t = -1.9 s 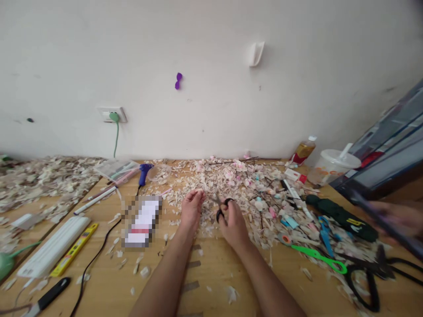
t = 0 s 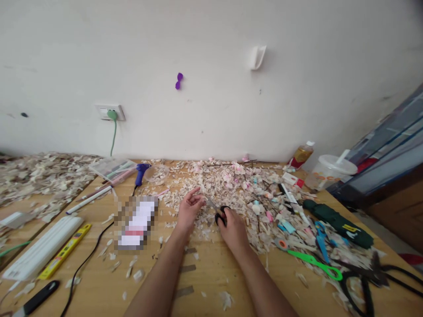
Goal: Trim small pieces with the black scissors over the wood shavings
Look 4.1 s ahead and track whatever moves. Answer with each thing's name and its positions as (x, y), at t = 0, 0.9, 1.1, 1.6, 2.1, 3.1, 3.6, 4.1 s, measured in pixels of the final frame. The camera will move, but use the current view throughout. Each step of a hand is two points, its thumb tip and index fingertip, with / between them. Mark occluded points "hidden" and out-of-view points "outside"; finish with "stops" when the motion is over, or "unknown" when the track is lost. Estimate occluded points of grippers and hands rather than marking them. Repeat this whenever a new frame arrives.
left hand: (204, 200)/(199, 189) (204, 200)/(200, 191) (205, 200)/(201, 193) (205, 200)/(200, 195) (205, 201)/(203, 199) stops

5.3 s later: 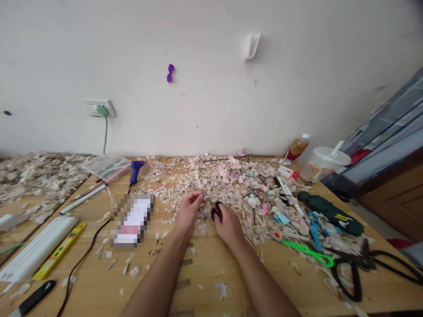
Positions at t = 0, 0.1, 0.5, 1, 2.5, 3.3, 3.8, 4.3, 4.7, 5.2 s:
left hand: (203, 195)/(202, 195) (204, 195)/(202, 196) (204, 196)/(203, 194) (204, 195)/(201, 187) (204, 196)/(203, 199) (203, 196)/(203, 197) (202, 196)/(202, 199) (201, 195)/(201, 196) (202, 196)/(202, 197) (204, 196)/(203, 199)

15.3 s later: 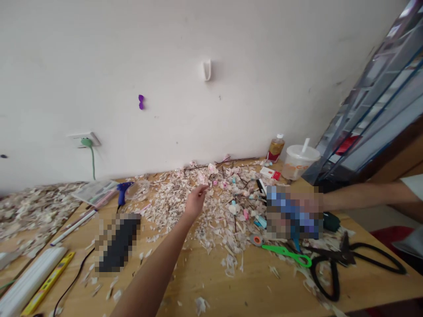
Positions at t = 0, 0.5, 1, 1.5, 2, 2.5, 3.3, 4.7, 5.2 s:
small pale shaving piece: (206, 187) (183, 209) (179, 211) (180, 218) (181, 219) (179, 217) (184, 218) hidden hidden
left hand: (206, 192)/(209, 187) (184, 209)/(182, 205) (177, 215)/(177, 208) (177, 217)/(180, 215) (182, 220)/(187, 220) (179, 220)/(179, 216) (182, 219)/(185, 215) (183, 199)/(182, 190) (197, 195)/(196, 186)

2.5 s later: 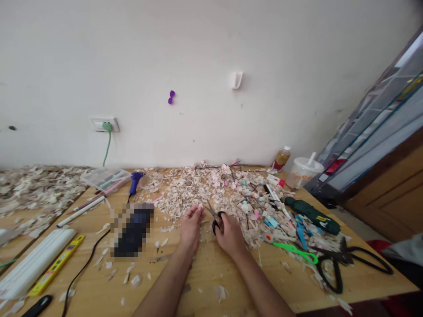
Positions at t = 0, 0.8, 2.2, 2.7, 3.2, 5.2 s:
left hand: (202, 209)/(200, 206) (205, 208)/(205, 207) (202, 192)/(199, 184) (214, 190)/(212, 182) (201, 178)/(199, 175) (236, 211)/(244, 207)
right hand: (219, 224)/(218, 220) (220, 223)/(218, 222) outside/(283, 314) outside/(271, 304) outside/(268, 301) outside/(272, 302)

